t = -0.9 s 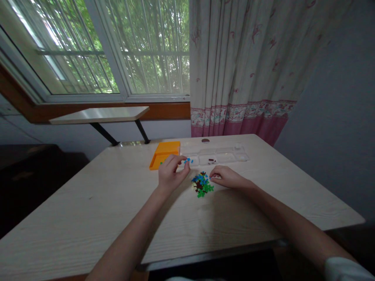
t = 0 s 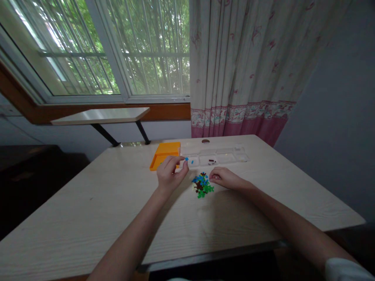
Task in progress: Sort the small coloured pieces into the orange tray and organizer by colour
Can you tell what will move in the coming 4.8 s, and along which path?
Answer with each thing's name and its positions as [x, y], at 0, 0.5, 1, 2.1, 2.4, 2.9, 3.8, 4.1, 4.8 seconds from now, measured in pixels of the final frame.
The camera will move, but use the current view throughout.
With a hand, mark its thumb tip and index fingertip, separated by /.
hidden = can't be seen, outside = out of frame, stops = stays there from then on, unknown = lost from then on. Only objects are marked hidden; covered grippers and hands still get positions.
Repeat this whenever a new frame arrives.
small blue piece: hidden hidden hidden [206, 175] [199, 167] [191, 159] hidden hidden hidden
left hand: [185, 162]/[184, 161] [181, 161]/[180, 160] [189, 167]/[191, 165] [205, 176]/[206, 175] [197, 168]/[198, 167] [190, 162]/[190, 160] [179, 162]/[180, 160] [185, 167]/[188, 166] [198, 179]/[203, 178]
right hand: [211, 180]/[210, 181] [211, 175]/[211, 177] [211, 173]/[211, 177] [207, 173]/[207, 175] [208, 176]/[207, 176] [210, 184]/[209, 184] [209, 184]/[208, 182] [209, 183]/[208, 183] [211, 182]/[207, 182]

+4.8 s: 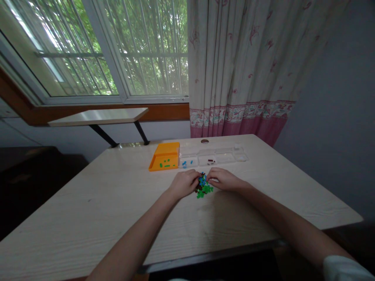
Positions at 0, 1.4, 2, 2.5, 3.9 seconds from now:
small green piece: hidden [191, 161] [196, 164] [196, 164] [168, 159]
left hand: [197, 180]/[202, 178] [189, 166]/[190, 164] [192, 169]/[193, 166] [191, 169]/[193, 166] [194, 188]/[198, 186]
right hand: [210, 182]/[207, 182] [211, 184]/[211, 183] [213, 191]/[211, 187] stops

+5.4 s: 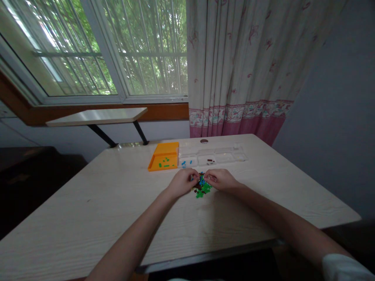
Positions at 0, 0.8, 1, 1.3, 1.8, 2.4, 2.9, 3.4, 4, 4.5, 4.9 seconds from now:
small brown piece: [199, 177] [202, 175] [201, 176] [201, 175] [202, 174] [202, 174] [218, 159] [220, 159] [211, 160] stops
left hand: [198, 179]/[200, 179] [201, 178]/[202, 178] [201, 178]/[202, 178] [201, 177]/[202, 178] [203, 174]/[201, 179] [202, 173]/[201, 178] [194, 192]/[188, 188] [193, 190]/[188, 189] [188, 189]/[188, 190] [189, 183]/[189, 186] [199, 176]/[199, 180]
right hand: [207, 180]/[205, 179] [204, 179]/[202, 178] [204, 180]/[202, 178] [204, 179]/[203, 177] [204, 177]/[202, 175] [205, 177]/[203, 174] [221, 163]/[219, 160] [222, 162]/[221, 159] [217, 159]/[215, 156] [208, 178]/[204, 176] [204, 182]/[202, 179]

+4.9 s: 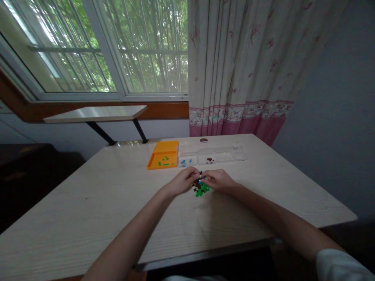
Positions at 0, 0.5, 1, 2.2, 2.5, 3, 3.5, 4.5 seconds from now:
small cream piece: [200, 176] [201, 174] [201, 174] [220, 155] [223, 153] [222, 155] [229, 150] hidden
left hand: [198, 175]/[198, 178] [200, 174]/[200, 179] [201, 175]/[200, 177] [190, 173]/[189, 177] [187, 177]/[189, 178] [188, 180]/[190, 182] stops
right hand: [203, 181]/[201, 178] [203, 178]/[202, 175] [203, 177]/[202, 175] [222, 157]/[219, 156] [225, 154]/[223, 153] [224, 157]/[221, 156] [231, 151]/[231, 151] [207, 174]/[204, 174]

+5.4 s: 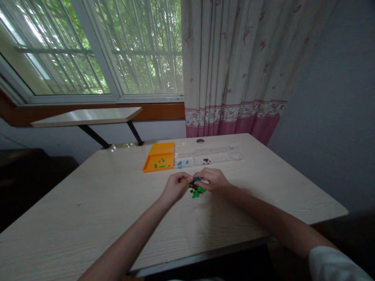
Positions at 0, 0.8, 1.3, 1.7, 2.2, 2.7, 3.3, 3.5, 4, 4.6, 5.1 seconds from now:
small blue piece: [194, 179] [195, 177] [193, 175] [194, 158] [194, 159] [180, 163] hidden hidden hidden hidden hidden
small blue piece: hidden hidden hidden hidden hidden hidden hidden [198, 176] [198, 175] [198, 175] [185, 165]
left hand: [193, 178]/[193, 181] [193, 180]/[193, 179] [191, 177]/[191, 176] [192, 162]/[193, 161] [192, 163]/[193, 161] [178, 163]/[178, 164] [192, 177]/[195, 175] [197, 180]/[199, 179] [198, 180]/[198, 180] [195, 178]/[196, 178] [183, 168]/[183, 166]
right hand: [197, 183]/[194, 178] [198, 179]/[196, 178] [202, 175]/[199, 174] [205, 177]/[202, 176] [204, 178]/[204, 178] [207, 179]/[204, 178] [204, 176]/[203, 177] [201, 177]/[200, 178] [200, 177]/[199, 178] [201, 176]/[200, 177] [204, 180]/[201, 179]

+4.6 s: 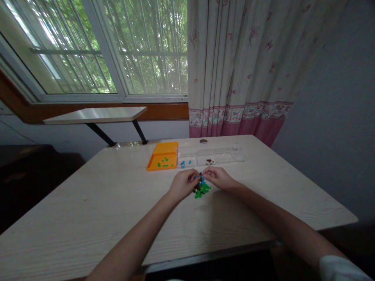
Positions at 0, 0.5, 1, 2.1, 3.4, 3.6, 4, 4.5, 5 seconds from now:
small blue piece: [200, 175] [189, 164] [189, 165] [181, 164] hidden hidden hidden hidden hidden
small blue piece: hidden hidden hidden hidden [203, 178] [203, 178] [202, 177] [194, 168] [194, 167]
left hand: [198, 178]/[199, 178] [187, 168]/[187, 166] [187, 168]/[187, 167] [176, 161]/[175, 161] [200, 179]/[201, 178] [201, 179]/[201, 178] [200, 179]/[200, 178] [192, 172]/[192, 169] [192, 171]/[192, 169]
right hand: [204, 176]/[203, 177] [207, 180]/[203, 179] [208, 180]/[205, 179] [208, 180]/[205, 178] [204, 179]/[203, 178] [204, 179]/[203, 177] [204, 179]/[202, 175] [211, 187]/[210, 187] [211, 191]/[209, 189]

